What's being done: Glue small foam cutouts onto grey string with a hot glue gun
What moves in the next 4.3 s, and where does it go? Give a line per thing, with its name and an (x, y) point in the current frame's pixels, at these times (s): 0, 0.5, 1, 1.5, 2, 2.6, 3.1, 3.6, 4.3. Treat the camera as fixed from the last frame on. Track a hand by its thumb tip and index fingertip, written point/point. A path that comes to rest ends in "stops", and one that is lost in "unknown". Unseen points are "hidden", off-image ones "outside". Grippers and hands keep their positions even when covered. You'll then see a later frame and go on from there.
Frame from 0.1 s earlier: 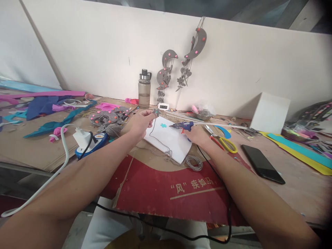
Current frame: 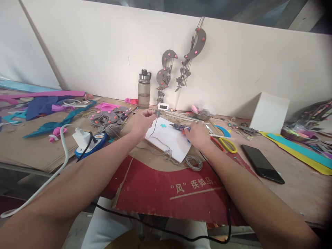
blue hot glue gun: (181, 128) (193, 131) hidden hidden hidden hidden hidden hidden hidden
grey foam cutout on grey string: (158, 113) (169, 120) (172, 122) (171, 123) (171, 124) (171, 127) (173, 129) (168, 127) (132, 103)
left hand: (159, 116)/(156, 117) (170, 122)/(166, 123) (173, 123)/(170, 124) (171, 124)/(169, 125) (172, 125)/(171, 127) (164, 121)/(164, 124) (173, 129)/(171, 131) (167, 128)/(166, 129) (132, 103)/(130, 104)
right hand: (184, 128)/(187, 128) (170, 124)/(173, 124) (175, 122)/(174, 126) (174, 123)/(175, 127) (174, 123)/(175, 125) (174, 128)/(175, 131) (174, 129)/(174, 132) (172, 129)/(171, 127) (173, 122)/(170, 126)

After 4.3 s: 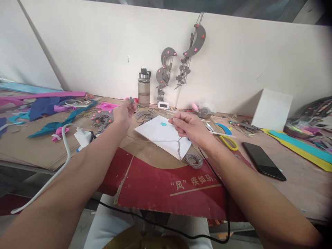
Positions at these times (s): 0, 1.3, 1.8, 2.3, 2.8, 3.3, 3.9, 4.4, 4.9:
blue hot glue gun: hidden (190, 107) (179, 111) (179, 112) (178, 112) (178, 112) (180, 112) (184, 121) hidden
grey foam cutout on grey string: (132, 102) (156, 110) (156, 109) (158, 109) (158, 109) (158, 109) (157, 109) (159, 110) (168, 117)
left hand: (132, 102)/(130, 103) (156, 110)/(153, 112) (154, 110)/(154, 112) (157, 111)/(155, 112) (158, 111)/(156, 113) (158, 111)/(157, 113) (156, 111)/(155, 113) (160, 112)/(156, 115) (168, 120)/(164, 120)
right hand: (172, 120)/(170, 124) (187, 118)/(188, 116) (177, 123)/(179, 112) (178, 123)/(179, 110) (178, 123)/(179, 111) (179, 123)/(179, 111) (178, 123)/(179, 112) (185, 126)/(188, 128) (168, 126)/(175, 120)

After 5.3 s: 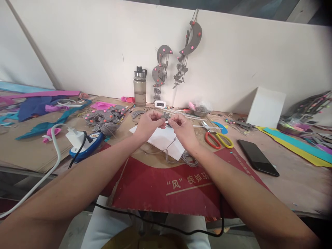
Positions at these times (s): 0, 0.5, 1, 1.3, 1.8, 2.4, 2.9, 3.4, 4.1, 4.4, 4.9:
grey foam cutout on grey string: (167, 117) (168, 118) (169, 118) (169, 118) (167, 120) (169, 124) (165, 122) (165, 122) (167, 124) (166, 121) (160, 118)
left hand: (167, 120)/(163, 118) (169, 121)/(166, 120) (169, 123)/(167, 122) (170, 122)/(168, 123) (167, 123)/(165, 126) (168, 121)/(167, 125) (165, 122)/(163, 123) (165, 122)/(162, 122) (167, 125)/(164, 126) (165, 122)/(163, 124) (159, 119)/(157, 121)
right hand: (170, 120)/(171, 123) (170, 119)/(171, 125) (170, 120)/(171, 126) (171, 120)/(173, 121) (169, 122)/(171, 126) (171, 125)/(172, 127) (168, 124)/(167, 125) (169, 124)/(169, 126) (172, 125)/(172, 124) (171, 126)/(170, 125) (185, 116)/(184, 116)

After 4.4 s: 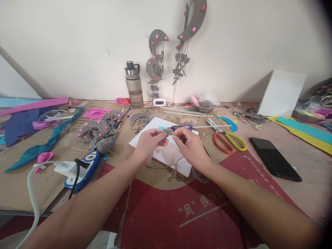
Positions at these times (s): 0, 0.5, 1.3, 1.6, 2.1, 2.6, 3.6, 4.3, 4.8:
grey foam cutout on grey string: (169, 131) (161, 127) (158, 125) (159, 126) (157, 125) (157, 123) (153, 122) stops
red and yellow handled scissors: (224, 137) (224, 137) (220, 134) (220, 134) (241, 142) (233, 125) (189, 132) stops
left hand: (168, 134)/(166, 135) (161, 129)/(159, 130) (158, 126)/(155, 128) (159, 126)/(156, 129) (158, 127)/(156, 128) (157, 123)/(155, 124) (151, 120)/(154, 117) stops
right hand: (175, 137)/(175, 136) (191, 123)/(190, 122) (222, 134)/(224, 133) (220, 140)/(223, 134) (245, 148)/(243, 140) (232, 132)/(225, 114) (195, 136)/(189, 123) (193, 138)/(186, 124) (192, 138)/(185, 124)

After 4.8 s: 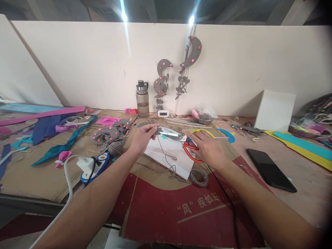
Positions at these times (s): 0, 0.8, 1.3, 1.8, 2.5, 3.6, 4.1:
blue hot glue gun: (188, 140) (188, 140) (188, 140) (188, 140) (188, 140) (188, 129) (190, 128)
grey foam cutout on grey string: (158, 130) (158, 129) (158, 129) (158, 130) (152, 126) (159, 129) (160, 130)
red and yellow handled scissors: (187, 139) (186, 139) (186, 140) (186, 141) (171, 166) (163, 174) (163, 174)
left hand: (158, 128)/(160, 126) (159, 128)/(161, 126) (160, 128)/(161, 126) (160, 129)/(160, 127) (152, 128)/(149, 125) (159, 131)/(156, 133) (159, 130)/(157, 132)
right hand: (191, 145)/(185, 133) (190, 146)/(185, 133) (191, 147)/(184, 135) (192, 146)/(185, 136) (177, 171)/(168, 159) (190, 138)/(189, 136) (185, 139)/(187, 135)

